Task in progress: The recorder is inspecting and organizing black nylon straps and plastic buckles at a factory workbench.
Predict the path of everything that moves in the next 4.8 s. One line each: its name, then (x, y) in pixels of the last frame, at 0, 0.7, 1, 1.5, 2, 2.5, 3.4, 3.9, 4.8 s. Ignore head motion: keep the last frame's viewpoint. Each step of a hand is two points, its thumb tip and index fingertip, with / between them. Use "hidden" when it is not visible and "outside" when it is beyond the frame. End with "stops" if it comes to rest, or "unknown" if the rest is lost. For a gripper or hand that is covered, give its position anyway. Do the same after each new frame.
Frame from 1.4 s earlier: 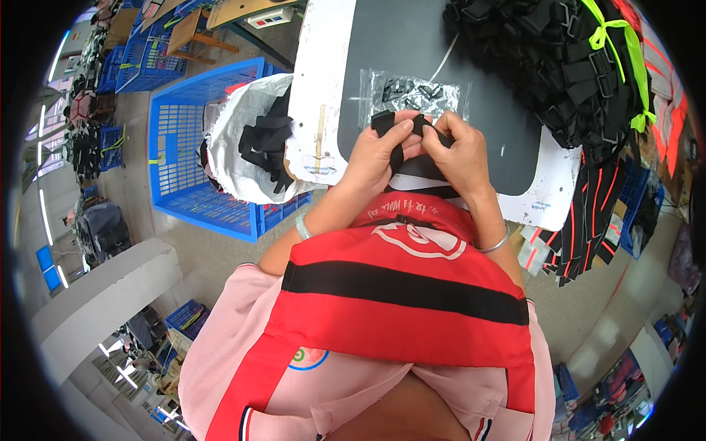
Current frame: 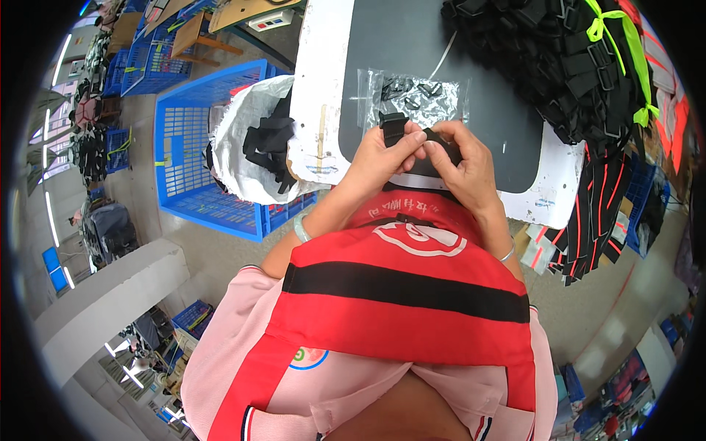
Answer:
black nylon strap with buckle: (397, 132) (417, 141) (428, 152) (465, 148) (439, 158) (439, 173) (310, 145) (265, 136) hidden
left hand: (423, 137)/(422, 138) (426, 146)/(433, 125) (448, 182)/(434, 128) (433, 172)/(432, 141) (428, 171)/(438, 143) (439, 189)/(445, 159) (167, 127)/(175, 116) (283, 149)/(276, 137) (422, 89)/(425, 82)
right hand: (435, 143)/(441, 135) (431, 144)/(429, 156) (440, 140)/(429, 147) (586, 162)/(578, 146) (459, 152)/(470, 159) (448, 155)/(454, 163) (414, 180)/(418, 163) (425, 165)/(430, 154) (443, 92)/(445, 101)

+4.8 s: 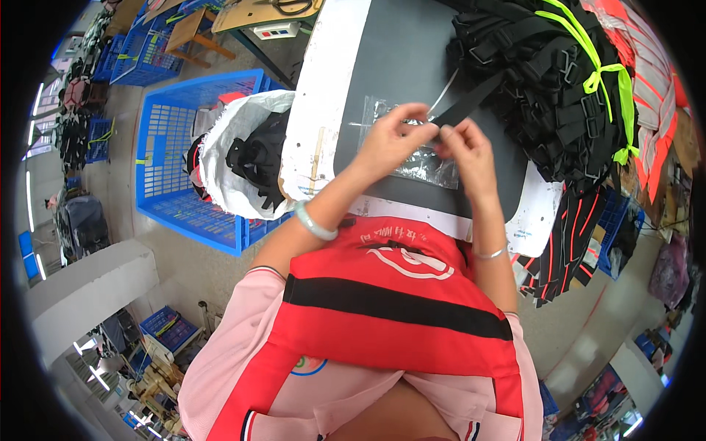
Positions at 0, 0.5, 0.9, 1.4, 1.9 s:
black nylon strap with buckle: (469, 103) (455, 170) (439, 208) (430, 217) (423, 218)
small black plastic buckle: hidden hidden hidden (412, 128) (432, 152)
left hand: (427, 125)/(429, 118) (344, 191)/(345, 190) (383, 141)/(383, 136) (410, 138)/(408, 131) (428, 150)/(429, 147)
right hand: (445, 129)/(445, 138) (597, 156)/(590, 141) (552, 173)/(517, 166) (491, 168)/(464, 176) (454, 169)/(459, 170)

